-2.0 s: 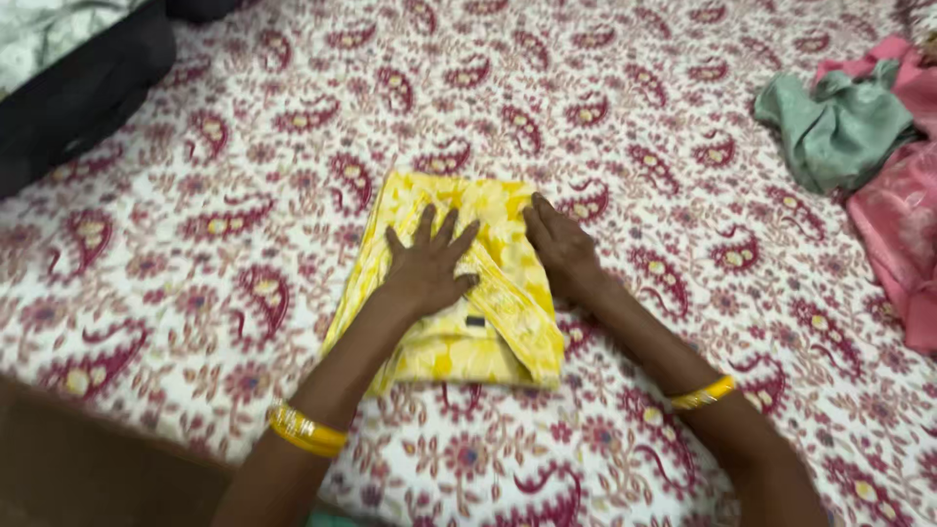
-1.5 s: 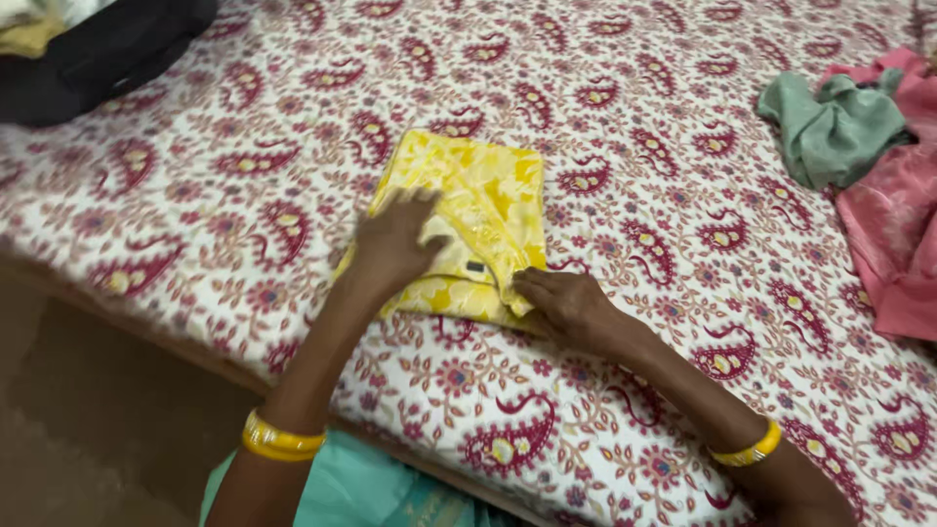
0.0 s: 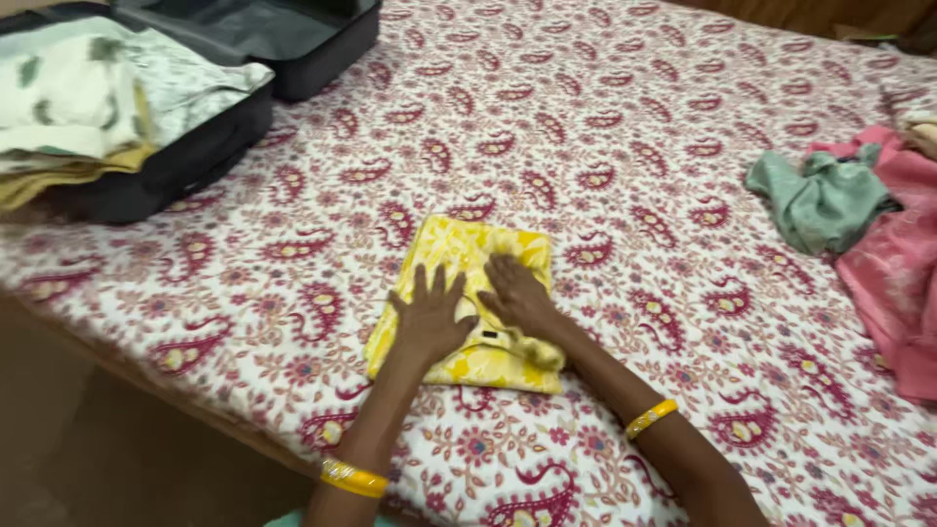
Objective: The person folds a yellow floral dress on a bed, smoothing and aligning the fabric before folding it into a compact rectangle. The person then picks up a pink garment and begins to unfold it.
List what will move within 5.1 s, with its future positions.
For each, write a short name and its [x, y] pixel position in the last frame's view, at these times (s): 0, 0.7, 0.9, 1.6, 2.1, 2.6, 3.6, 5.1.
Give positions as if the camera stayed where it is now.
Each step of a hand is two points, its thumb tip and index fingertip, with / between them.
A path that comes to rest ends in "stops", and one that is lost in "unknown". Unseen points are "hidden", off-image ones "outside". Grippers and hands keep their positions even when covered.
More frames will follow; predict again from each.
yellow floral dress: [471, 305] [479, 303] [476, 311] [477, 310] [499, 305] [504, 315] [507, 320] [477, 297]
left hand: [477, 318]/[461, 271] [472, 320]/[465, 276] [478, 308]/[464, 269] [495, 327]/[476, 281] [460, 208]/[448, 209] [462, 222]/[452, 221] [453, 218]/[449, 223] [474, 352]/[458, 309]
right hand: [481, 294]/[489, 261] [494, 385]/[500, 341] [497, 337]/[504, 332] [468, 243]/[480, 236] [566, 230]/[556, 231] [554, 237]/[550, 232] [570, 239]/[563, 235] [495, 369]/[500, 334]

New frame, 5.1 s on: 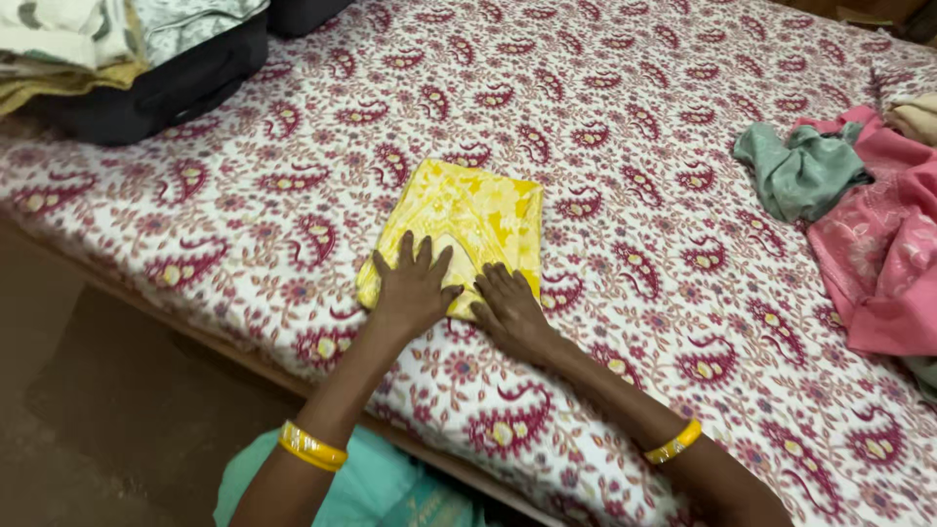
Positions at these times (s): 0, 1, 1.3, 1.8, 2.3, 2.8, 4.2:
yellow floral dress: [463, 237] [468, 265] [476, 274] [468, 264] [419, 279] [425, 284] [225, 183]
left hand: [456, 288]/[444, 248] [377, 300]/[341, 275] [384, 315]/[348, 303] [433, 285]/[423, 275] [363, 308]/[359, 297] [395, 316]/[379, 294] [214, 240]/[151, 257]
right hand: [476, 306]/[482, 276] [493, 327]/[492, 293] [503, 322]/[501, 302] [484, 335]/[481, 320] [543, 244]/[542, 240] [467, 219]/[485, 218] [499, 240]/[495, 225]

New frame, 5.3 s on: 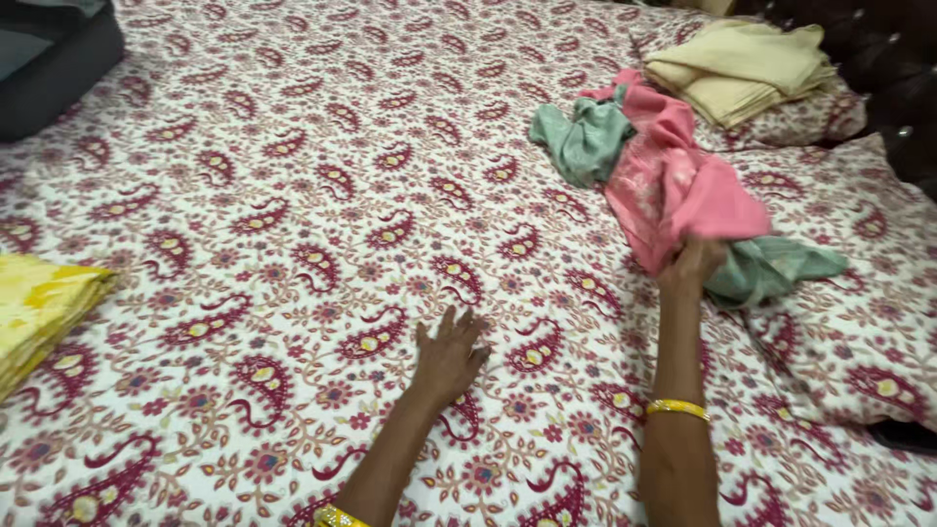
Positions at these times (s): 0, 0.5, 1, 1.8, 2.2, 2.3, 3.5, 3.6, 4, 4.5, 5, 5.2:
pink garment: [674, 183] [568, 205] [455, 208] [444, 212] [446, 244] [459, 244] [515, 255] [508, 268] [507, 319] [544, 330] [520, 306] [514, 316]
left hand: [482, 348]/[479, 318] [469, 340]/[466, 294] [291, 324]/[260, 326] [372, 319]/[318, 278] [363, 305]/[320, 279] [359, 305]/[311, 282] [492, 363]/[500, 368] [416, 326]/[431, 330] [429, 327]/[407, 320] [533, 447]/[537, 435] [448, 302]/[429, 282] [455, 286]/[417, 263]
right hand: [627, 201]/[628, 206] [459, 313]/[452, 299] [506, 280]/[515, 274] [407, 287]/[406, 272] [511, 321]/[510, 317] [555, 304]/[552, 299] [488, 321]/[478, 310] [476, 352]/[461, 337] [499, 369]/[479, 361] [546, 275]/[548, 271] [510, 329]/[509, 317] [493, 358]/[491, 347]

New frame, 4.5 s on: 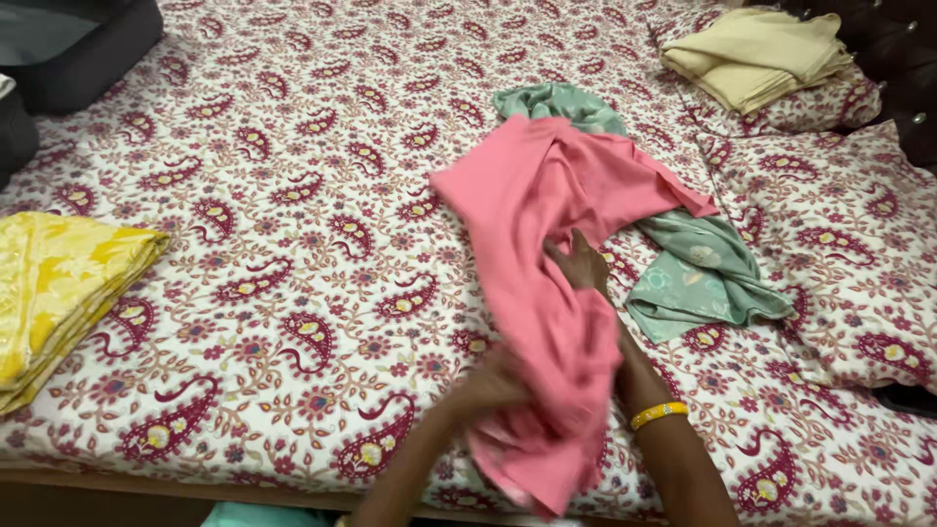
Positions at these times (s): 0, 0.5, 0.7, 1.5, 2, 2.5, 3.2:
pink garment: [539, 278] [521, 265] [515, 278] [401, 304] [373, 289] [370, 290] [245, 209]
left hand: [523, 382]/[528, 376] [459, 264]/[443, 246] [467, 252]/[434, 232] [246, 302]/[216, 289] [234, 295]/[224, 298] [221, 288]/[145, 256] outside
right hand: [552, 251]/[554, 248] [514, 298]/[515, 287] [497, 323]/[496, 314] [502, 271]/[511, 252] [410, 254]/[415, 249] [360, 257]/[377, 246] outside/[283, 4]

